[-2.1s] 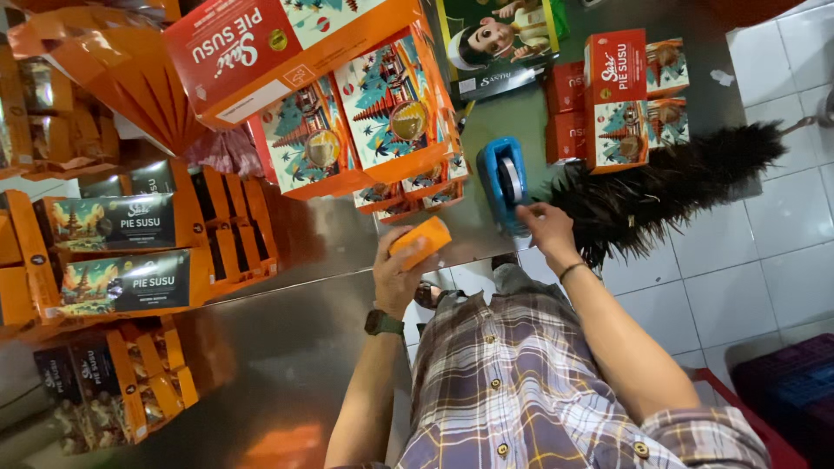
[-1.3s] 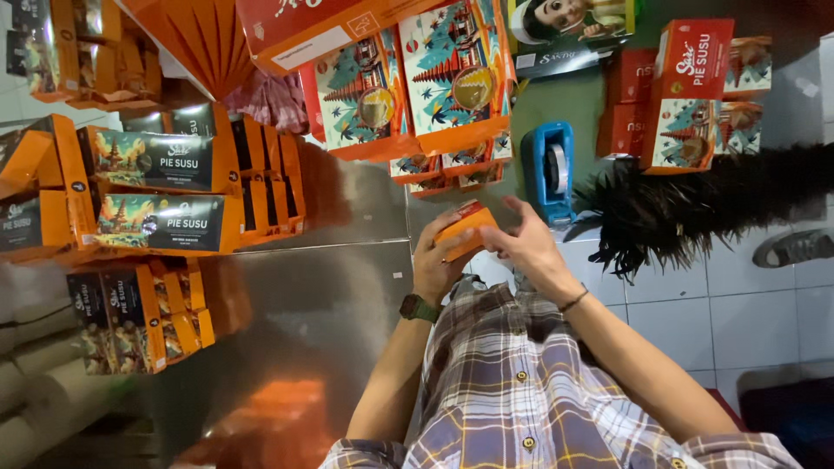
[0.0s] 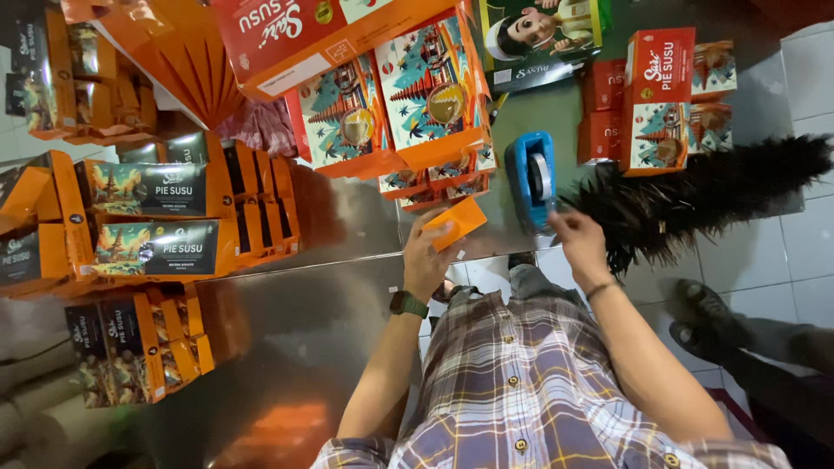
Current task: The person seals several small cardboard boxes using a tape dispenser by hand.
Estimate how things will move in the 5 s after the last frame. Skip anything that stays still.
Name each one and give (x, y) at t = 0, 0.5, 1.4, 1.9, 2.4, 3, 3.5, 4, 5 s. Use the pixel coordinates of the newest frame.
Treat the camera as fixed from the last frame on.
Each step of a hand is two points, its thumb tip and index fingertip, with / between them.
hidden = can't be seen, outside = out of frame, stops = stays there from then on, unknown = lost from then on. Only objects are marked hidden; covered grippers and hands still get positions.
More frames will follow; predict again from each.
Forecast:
red and orange Pie Susu box: (455, 223) (460, 226) (441, 263) (331, 326) (325, 346) stops
red and orange Pie Susu box: (326, 29) (326, 29) (326, 29) (326, 29) (356, 75) (454, 247) (462, 233) stops
left hand: (464, 242)/(455, 228) (456, 256)/(457, 240) (444, 273)/(403, 251) (357, 339)/(313, 331) (343, 340)/(283, 348) (418, 295)/(397, 253) (472, 248)/(466, 237) (457, 253)/(455, 248) (431, 260)/(415, 243)
right hand: (548, 220)/(549, 226) (494, 263)/(503, 216) (448, 248)/(447, 244) (373, 143)/(379, 150) (317, 233)/(258, 99) (488, 271)/(486, 273) (540, 222)/(545, 228) (482, 272)/(481, 258) (483, 240)/(507, 205)

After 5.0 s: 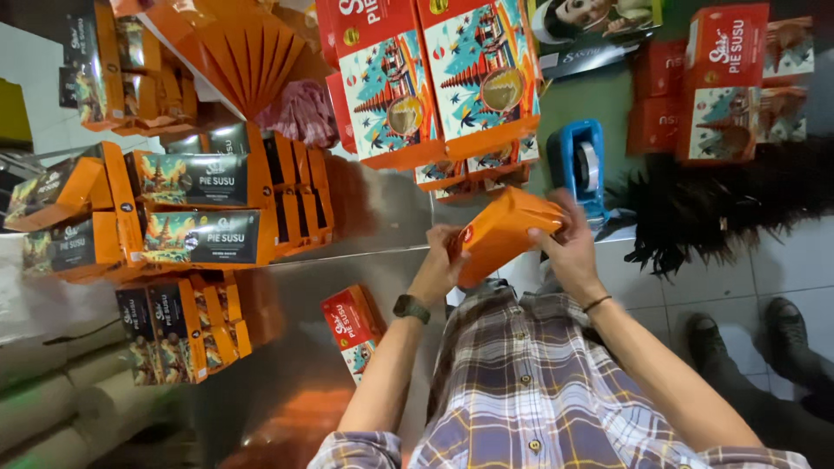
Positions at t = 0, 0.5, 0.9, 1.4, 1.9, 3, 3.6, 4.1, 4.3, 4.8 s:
red and orange Pie Susu box: (506, 232) (509, 230) (512, 223) (518, 228) (496, 226) (520, 225) (516, 219) (522, 222) (512, 222) (411, 272)
left hand: (472, 258)/(456, 239) (516, 247)/(514, 235) (522, 244)/(519, 231) (531, 252)/(532, 242) (418, 255)/(419, 241) (526, 250)/(524, 239) (514, 256)/(513, 255) (513, 260)/(510, 262) (507, 261)/(498, 262) (455, 311)/(409, 293)
right hand: (529, 238)/(556, 201) (579, 202)/(587, 210) (601, 237)/(606, 243) (540, 230)/(561, 207) (550, 222)/(558, 208) (589, 236)/(593, 243) (536, 266)/(556, 231) (517, 231)/(526, 238) (515, 243)/(519, 247) (421, 292)/(423, 276)

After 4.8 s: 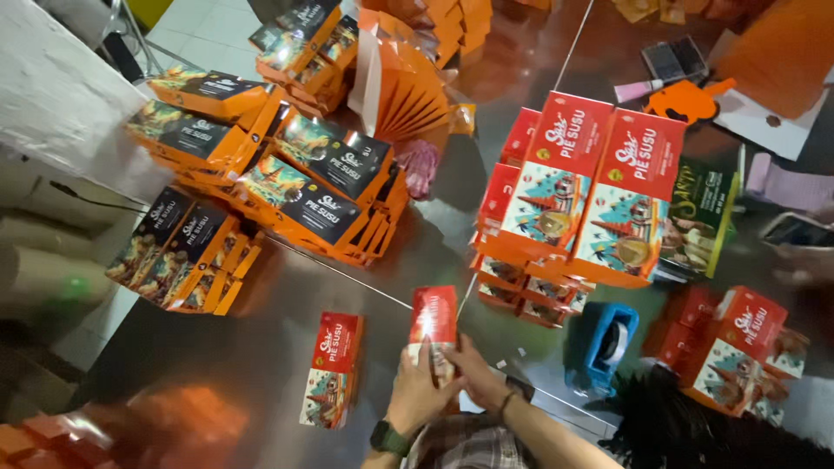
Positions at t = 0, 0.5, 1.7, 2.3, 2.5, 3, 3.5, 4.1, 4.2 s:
red and orange Pie Susu box: (433, 332) (373, 352) (341, 374) (337, 392) (336, 392) (342, 389) stops
red and orange Pie Susu box: (629, 195) (629, 195) (629, 195) (634, 198) (672, 199) (603, 386) (512, 335) stops
left hand: (465, 387)/(429, 348) (390, 382)/(354, 355) (345, 405)/(322, 380) (350, 408)/(319, 392) (375, 382)/(352, 367) (568, 384)/(570, 344) (489, 363)/(499, 345) (500, 358)/(500, 355) (498, 357)/(497, 354)
right hand: (443, 353)/(445, 341) (425, 380)/(417, 378) unknown

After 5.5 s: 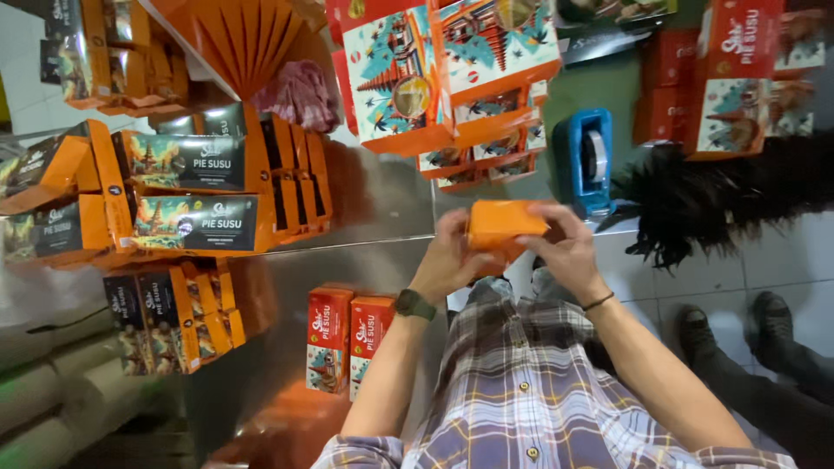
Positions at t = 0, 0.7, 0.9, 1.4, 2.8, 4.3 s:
red and orange Pie Susu box: (506, 225) (514, 220) (518, 222) (520, 232) (522, 213) (525, 243)
left hand: (488, 257)/(467, 221) (524, 244)/(521, 231) (532, 245)/(524, 234) (537, 255)/(537, 248) (520, 241)/(524, 228) (525, 297)/(523, 286)
right hand: (524, 242)/(536, 209) (600, 217)/(597, 224) (598, 221)/(602, 225) (549, 236)/(567, 212) (611, 187)/(604, 201) (523, 228)/(515, 228)

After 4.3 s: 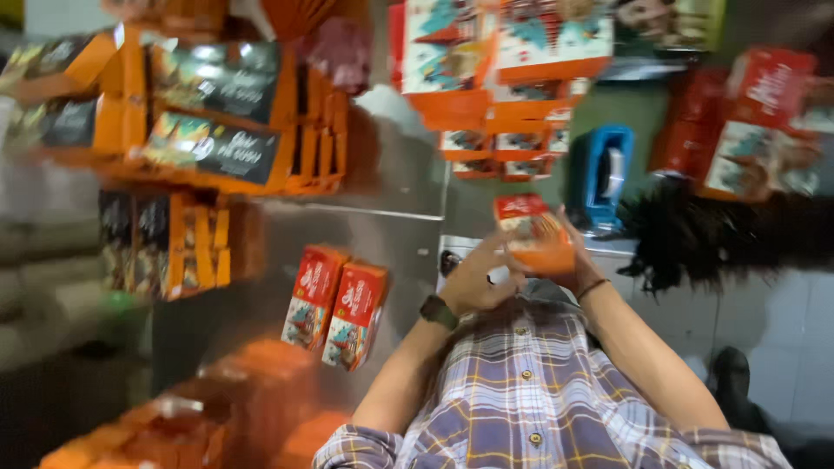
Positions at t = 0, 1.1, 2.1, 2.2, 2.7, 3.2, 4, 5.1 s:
red and orange Pie Susu box: (534, 236) (316, 317) (324, 330) stops
red and orange Pie Susu box: (450, 39) (484, 62) (509, 228) (523, 227) (521, 210) (522, 214) (521, 212) (531, 200)
left hand: (529, 280)/(528, 269) (325, 310)/(283, 335) (483, 253)/(474, 217) (502, 253)/(494, 221) (525, 229)/(527, 219) (516, 236)/(514, 229) (498, 221)/(484, 205) (548, 216)/(547, 200)
right hand: (535, 222)/(526, 222) (393, 98)/(397, 89) (575, 256)/(573, 237) (618, 233)/(629, 218) (610, 233)/(611, 238) (528, 241)/(536, 236) (539, 214)/(576, 211) (610, 235)/(613, 237)

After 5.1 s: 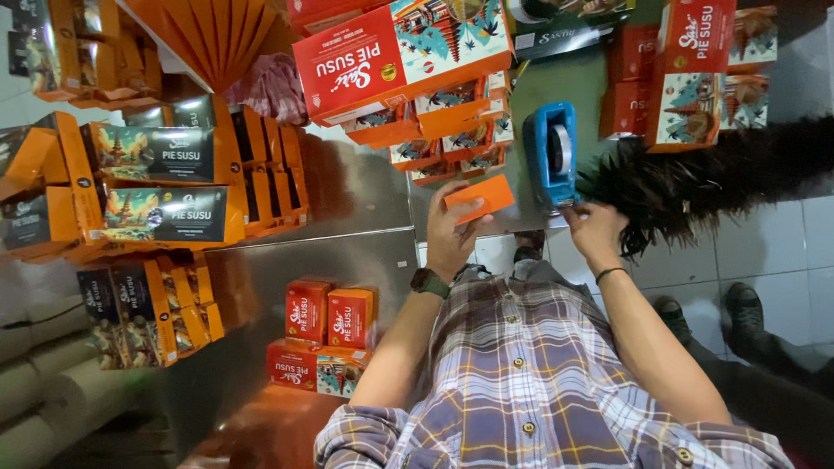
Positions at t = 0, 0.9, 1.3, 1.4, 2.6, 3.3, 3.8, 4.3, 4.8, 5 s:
red and orange Pie Susu box: (478, 201) (461, 208) (502, 206) (492, 207) (483, 212) (456, 235) (324, 323) (307, 330) stops
left hand: (488, 219)/(481, 205) (456, 225)/(444, 213) (456, 237)/(416, 209) (475, 235)/(447, 201) (478, 246)/(480, 241) (460, 295)/(450, 277) (312, 367)/(298, 368) (289, 383)/(295, 400) (305, 374)/(286, 398) (336, 352)/(295, 376)
right hand: (565, 215)/(569, 216) (499, 215)/(512, 204) (498, 221)/(501, 208) (491, 231)/(492, 220) (491, 246)/(524, 183) (475, 231)/(467, 227) (348, 326)/(330, 301) (325, 330)/(311, 303) (331, 335)/(312, 304) (345, 365)/(316, 328)

